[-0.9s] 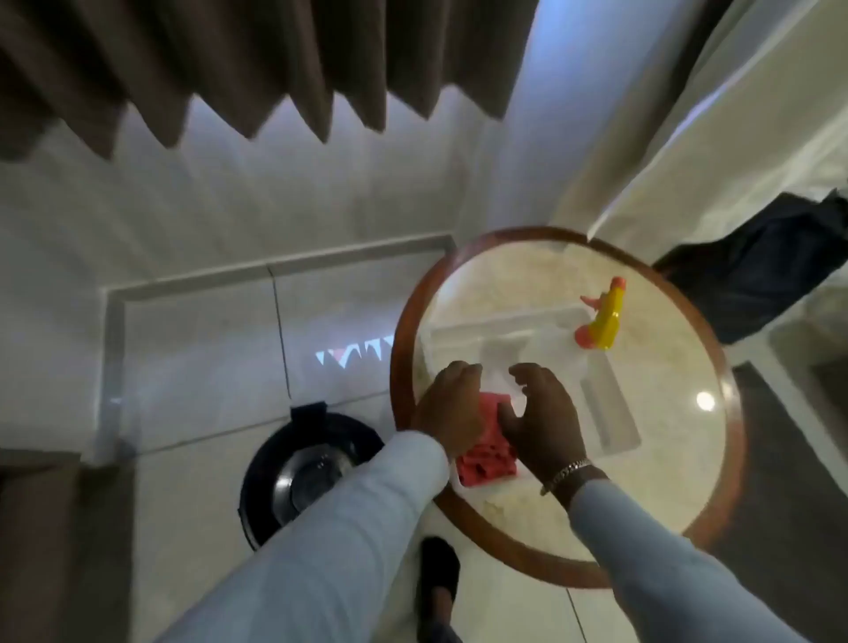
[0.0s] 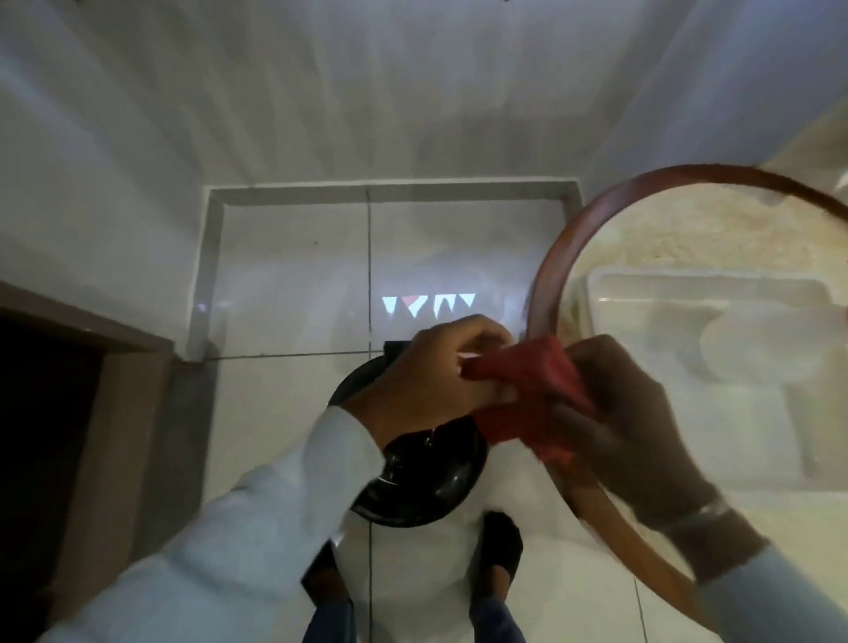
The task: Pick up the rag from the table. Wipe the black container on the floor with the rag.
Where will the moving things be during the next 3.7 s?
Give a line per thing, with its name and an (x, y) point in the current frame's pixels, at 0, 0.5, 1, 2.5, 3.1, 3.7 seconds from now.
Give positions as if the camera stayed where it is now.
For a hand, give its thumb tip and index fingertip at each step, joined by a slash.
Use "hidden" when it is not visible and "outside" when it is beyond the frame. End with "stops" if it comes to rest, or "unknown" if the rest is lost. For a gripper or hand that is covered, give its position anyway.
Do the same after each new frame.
red rag: (527, 392) (425, 407) (432, 436) (413, 425) (426, 436) (403, 455)
left hand: (520, 391)/(515, 339) (383, 484)/(364, 386) (381, 482)/(369, 389) stops
right hand: (538, 404)/(557, 378) (406, 442)/(402, 415) (388, 454)/(402, 410) (372, 422)/(390, 388) (396, 442)/(400, 408) (357, 477)/(363, 439)

